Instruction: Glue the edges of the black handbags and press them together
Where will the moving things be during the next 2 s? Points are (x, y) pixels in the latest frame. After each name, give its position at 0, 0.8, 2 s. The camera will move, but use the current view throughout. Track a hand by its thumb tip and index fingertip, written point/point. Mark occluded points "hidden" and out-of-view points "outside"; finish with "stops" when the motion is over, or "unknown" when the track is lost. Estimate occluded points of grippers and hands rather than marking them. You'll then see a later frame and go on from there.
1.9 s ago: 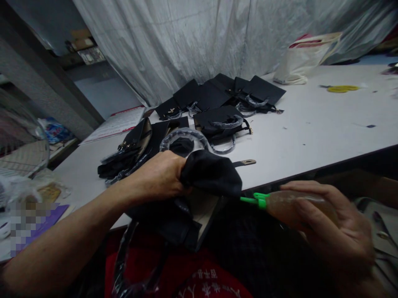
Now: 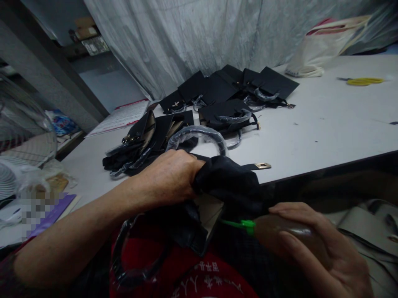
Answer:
glue bottle with green nozzle: (286, 236) (281, 230) (296, 259)
left hand: (193, 186)/(197, 189) (197, 187)/(199, 192) (197, 193)/(206, 196)
right hand: (283, 232)/(281, 214) (285, 231)/(282, 213) (294, 247)/(284, 224)

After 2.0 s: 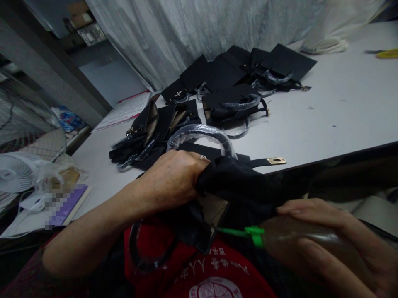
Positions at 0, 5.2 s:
glue bottle with green nozzle: (302, 247) (299, 200)
black handbag with wrapped handles: (202, 199) (103, 146)
right hand: (301, 235)/(291, 212) (309, 181)/(287, 182)

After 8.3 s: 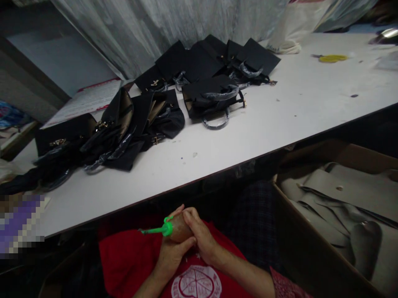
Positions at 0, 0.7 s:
glue bottle with green nozzle: (178, 228) (119, 284)
left hand: (193, 237)/(180, 210) (135, 284)/(121, 263)
right hand: (188, 214)/(184, 219) (170, 255)/(171, 259)

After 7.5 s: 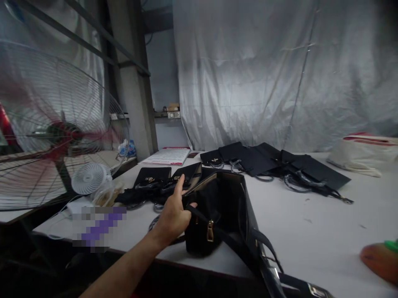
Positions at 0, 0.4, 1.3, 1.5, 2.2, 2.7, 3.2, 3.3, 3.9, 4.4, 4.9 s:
black handbag with wrapped handles: (224, 219) (220, 239) (236, 234) (235, 235) (231, 239) (234, 238) (240, 241) (241, 241) (245, 244) (230, 223) (234, 226)
left hand: (194, 204)/(182, 175) (194, 204)/(195, 179) (210, 203)/(216, 183) (209, 204)/(215, 184) (205, 217)/(219, 193) (211, 193)/(213, 199) (213, 193)/(214, 199) (213, 193)/(215, 199) (238, 203)/(232, 196) (212, 181)/(210, 186) (215, 186)/(214, 190)

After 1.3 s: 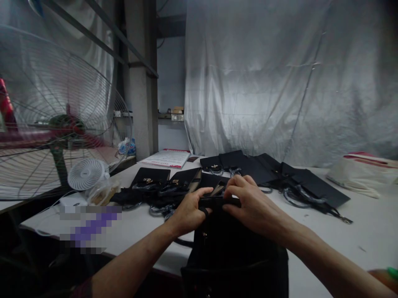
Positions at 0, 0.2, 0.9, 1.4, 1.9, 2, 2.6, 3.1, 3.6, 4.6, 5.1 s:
black handbag with wrapped handles: (236, 248) (235, 249) (231, 253) (234, 252) (240, 256) (241, 257) (246, 260) (230, 235) (234, 239) stops
left hand: (211, 212)/(218, 191) (210, 213)/(216, 192) (205, 227)/(220, 202) (212, 201)/(214, 208) (214, 202)/(215, 208) (215, 202)/(216, 208) (241, 215)/(234, 207) (214, 189)/(212, 194) (217, 194)/(215, 198) (219, 198)/(231, 193) (219, 199)/(230, 193)
right hand: (227, 204)/(225, 202) (223, 206)/(226, 207) (229, 200)/(233, 211) (233, 202)/(236, 212) (250, 205)/(253, 215) (249, 204)/(253, 213) (248, 204)/(251, 213) (253, 190)/(255, 192) (235, 190)/(242, 191) (239, 184)/(238, 188) (238, 184)/(239, 187)

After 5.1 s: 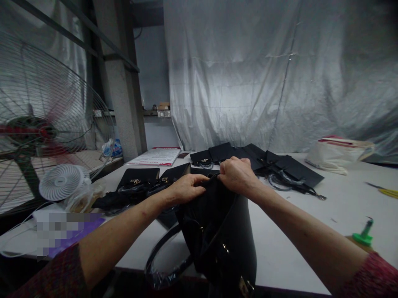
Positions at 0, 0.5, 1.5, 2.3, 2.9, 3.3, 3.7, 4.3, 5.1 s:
black handbag with wrapped handles: (221, 232) (220, 236) (217, 207) (221, 207) (230, 206) (231, 204) (228, 204) (234, 205) (234, 204)
left hand: (204, 192)/(215, 186) (219, 187)/(216, 187) (197, 183)/(195, 180) unknown
right hand: (222, 176)/(224, 179) (221, 180)/(221, 183) (243, 226)/(253, 204) (258, 211)/(254, 197) (259, 206)/(252, 198) (259, 201)/(252, 196) (262, 199)/(256, 184) (259, 185)/(259, 182) (254, 181)/(253, 178)

